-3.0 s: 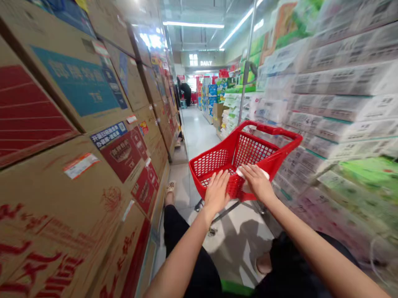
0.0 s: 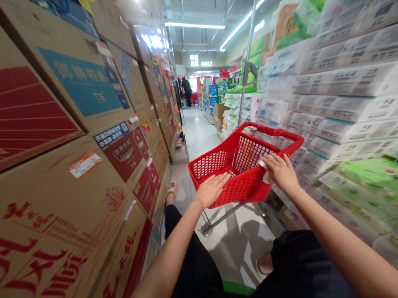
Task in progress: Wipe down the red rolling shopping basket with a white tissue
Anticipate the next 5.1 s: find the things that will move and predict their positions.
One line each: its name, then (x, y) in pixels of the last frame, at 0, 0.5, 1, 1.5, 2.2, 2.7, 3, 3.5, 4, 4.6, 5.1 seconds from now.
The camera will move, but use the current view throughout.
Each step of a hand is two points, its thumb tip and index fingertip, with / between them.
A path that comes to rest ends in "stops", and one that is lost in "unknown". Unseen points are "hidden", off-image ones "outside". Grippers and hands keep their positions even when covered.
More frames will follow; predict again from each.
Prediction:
white tissue: (266, 168) (263, 173) (263, 177) (259, 180) (246, 189) (247, 190) (258, 181) (252, 177) (249, 181) (254, 186) (266, 195)
left hand: (223, 188)/(232, 176) (232, 190)/(240, 180) (237, 193)/(239, 177) (237, 193)/(238, 175) (235, 192)/(238, 173) (236, 193)/(239, 173) (236, 193)/(239, 173) (234, 191)/(239, 172) (231, 197)/(229, 172) (245, 197)/(245, 175) (235, 193)/(236, 176)
right hand: (270, 167)/(261, 157) (266, 170)/(257, 161) (265, 172)/(257, 163) (261, 176)/(252, 167) (248, 188)/(239, 176) (249, 190)/(240, 178) (261, 182)/(250, 170) (254, 182)/(246, 169) (253, 182)/(243, 171) (253, 195)/(243, 182) (258, 201)/(249, 186)

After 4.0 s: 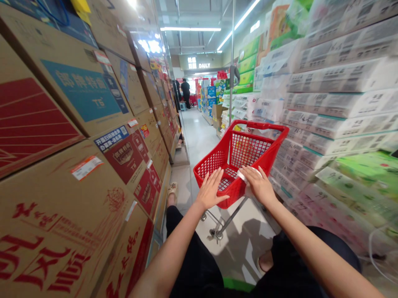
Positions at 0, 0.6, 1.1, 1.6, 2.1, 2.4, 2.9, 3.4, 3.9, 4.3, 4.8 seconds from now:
white tissue: (246, 180) (250, 184) (262, 192) (257, 191) (259, 190) (262, 192) (265, 192) (261, 193) (265, 190) (258, 191) (268, 193)
left hand: (228, 195)/(225, 171) (242, 195)/(241, 173) (232, 191)/(233, 175) (237, 196)/(239, 178) (236, 199)/(236, 176) (240, 201)/(242, 177) (240, 201)/(243, 178) (241, 201)/(245, 179) (236, 194)/(239, 181) (237, 191)/(242, 176) (250, 203)/(253, 183)
right hand: (250, 180)/(240, 170) (250, 193)/(239, 180) (254, 199)/(246, 184) (260, 199)/(251, 185) (260, 197)/(248, 184) (247, 199)/(238, 184) (250, 197)/(243, 184) (254, 197)/(247, 184) (267, 195)/(259, 181) (254, 198)/(245, 184) (253, 200)/(247, 185)

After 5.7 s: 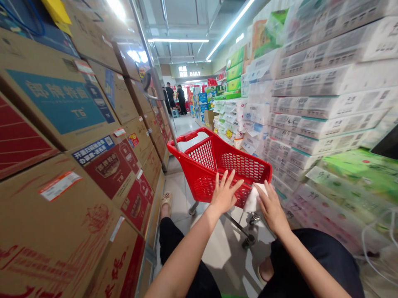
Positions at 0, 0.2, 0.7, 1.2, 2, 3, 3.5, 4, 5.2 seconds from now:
red rolling shopping basket: (219, 169) (218, 169) (215, 170) (218, 170) (222, 173) (223, 175) (225, 176) (224, 177) (226, 181)
white tissue: (255, 197) (259, 195) (256, 194) (261, 192) (268, 194) (263, 192) (270, 193) (266, 195) (258, 206)
left hand: (234, 196)/(243, 180) (237, 198)/(245, 180) (231, 198)/(241, 179) (229, 195)/(238, 177) (235, 195)/(242, 179) (239, 198)/(243, 177) (251, 199)/(251, 179) (250, 195)/(252, 185) (260, 191)/(274, 183)
right hand: (260, 199)/(257, 185) (251, 197)/(252, 181) (258, 197)/(257, 182) (256, 196)/(254, 181) (259, 194)/(266, 178) (253, 196)/(252, 179) (259, 195)/(259, 178) (271, 197)/(272, 193) (267, 201)/(265, 200)

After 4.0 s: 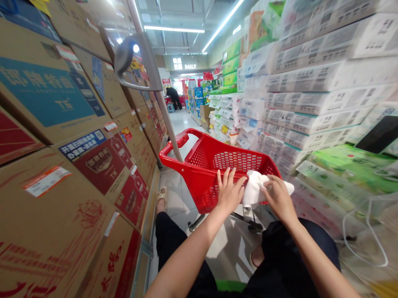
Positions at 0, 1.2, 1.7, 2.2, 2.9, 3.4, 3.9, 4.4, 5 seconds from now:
white tissue: (258, 188) (250, 197) (244, 211) (259, 187) (253, 197) (249, 193) (251, 203) (255, 202) (261, 198)
left hand: (243, 188)/(245, 178) (253, 184)/(266, 176) (256, 199)/(248, 196) unknown
right hand: (263, 189)/(264, 186) (259, 193)/(257, 192) (258, 198)/(260, 191) (290, 203)/(253, 194) (285, 192)/(294, 177) (278, 196)/(282, 194) (272, 190)/(278, 189) (267, 185)/(254, 186) (273, 191)/(263, 181)

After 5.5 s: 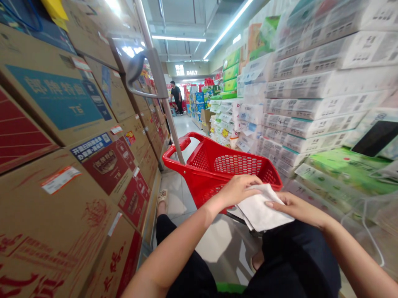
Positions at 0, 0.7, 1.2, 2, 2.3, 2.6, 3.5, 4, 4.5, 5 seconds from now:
white tissue: (262, 208) (285, 171) (244, 181) (253, 183) (245, 180) (267, 179) (241, 179) (241, 178) (254, 176) (244, 174)
left hand: (263, 193)/(267, 189) (231, 186)/(232, 170) (225, 192)/(229, 170) (227, 190)/(230, 167) (230, 189)/(234, 169) (215, 178)/(215, 166) (212, 180)/(215, 161) (213, 181)/(216, 159) (212, 181)/(217, 159) (215, 181)/(220, 160)
right hand: (267, 206)/(260, 206) (283, 183)/(281, 168) (240, 192)/(235, 174) (248, 190)/(244, 174) (238, 188)/(238, 172) (257, 186)/(257, 171) (231, 184)/(232, 168) (230, 182)/(229, 167) (246, 185)/(243, 171) (238, 185)/(234, 171)

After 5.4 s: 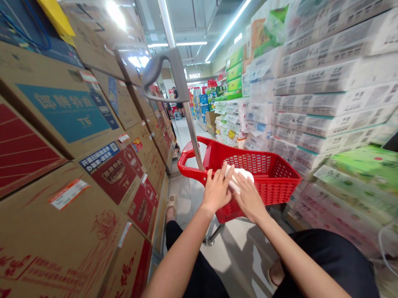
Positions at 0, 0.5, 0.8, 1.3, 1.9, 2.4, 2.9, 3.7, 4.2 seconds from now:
red rolling shopping basket: (237, 178) (237, 180) (234, 180) (225, 177) (221, 179) (228, 181) (234, 178) stops
white tissue: (240, 179) (253, 182) (269, 184) (250, 190) (259, 201) (257, 215) (263, 221) (267, 215) (266, 217)
left hand: (228, 189)/(233, 166) (233, 193)/(237, 176) (224, 193)/(230, 177) (233, 200)/(234, 180) (225, 200)/(226, 181) (227, 209)/(233, 196) (244, 224)/(252, 198) (260, 229)/(253, 194) (252, 223)/(252, 193)
right hand: (236, 191)/(230, 175) (249, 188)/(243, 175) (265, 188)/(258, 178) (250, 198)/(242, 183) (259, 207)/(250, 192) (265, 232)/(253, 212) (260, 239)/(248, 219) (262, 232)/(252, 212) (260, 232)/(251, 212)

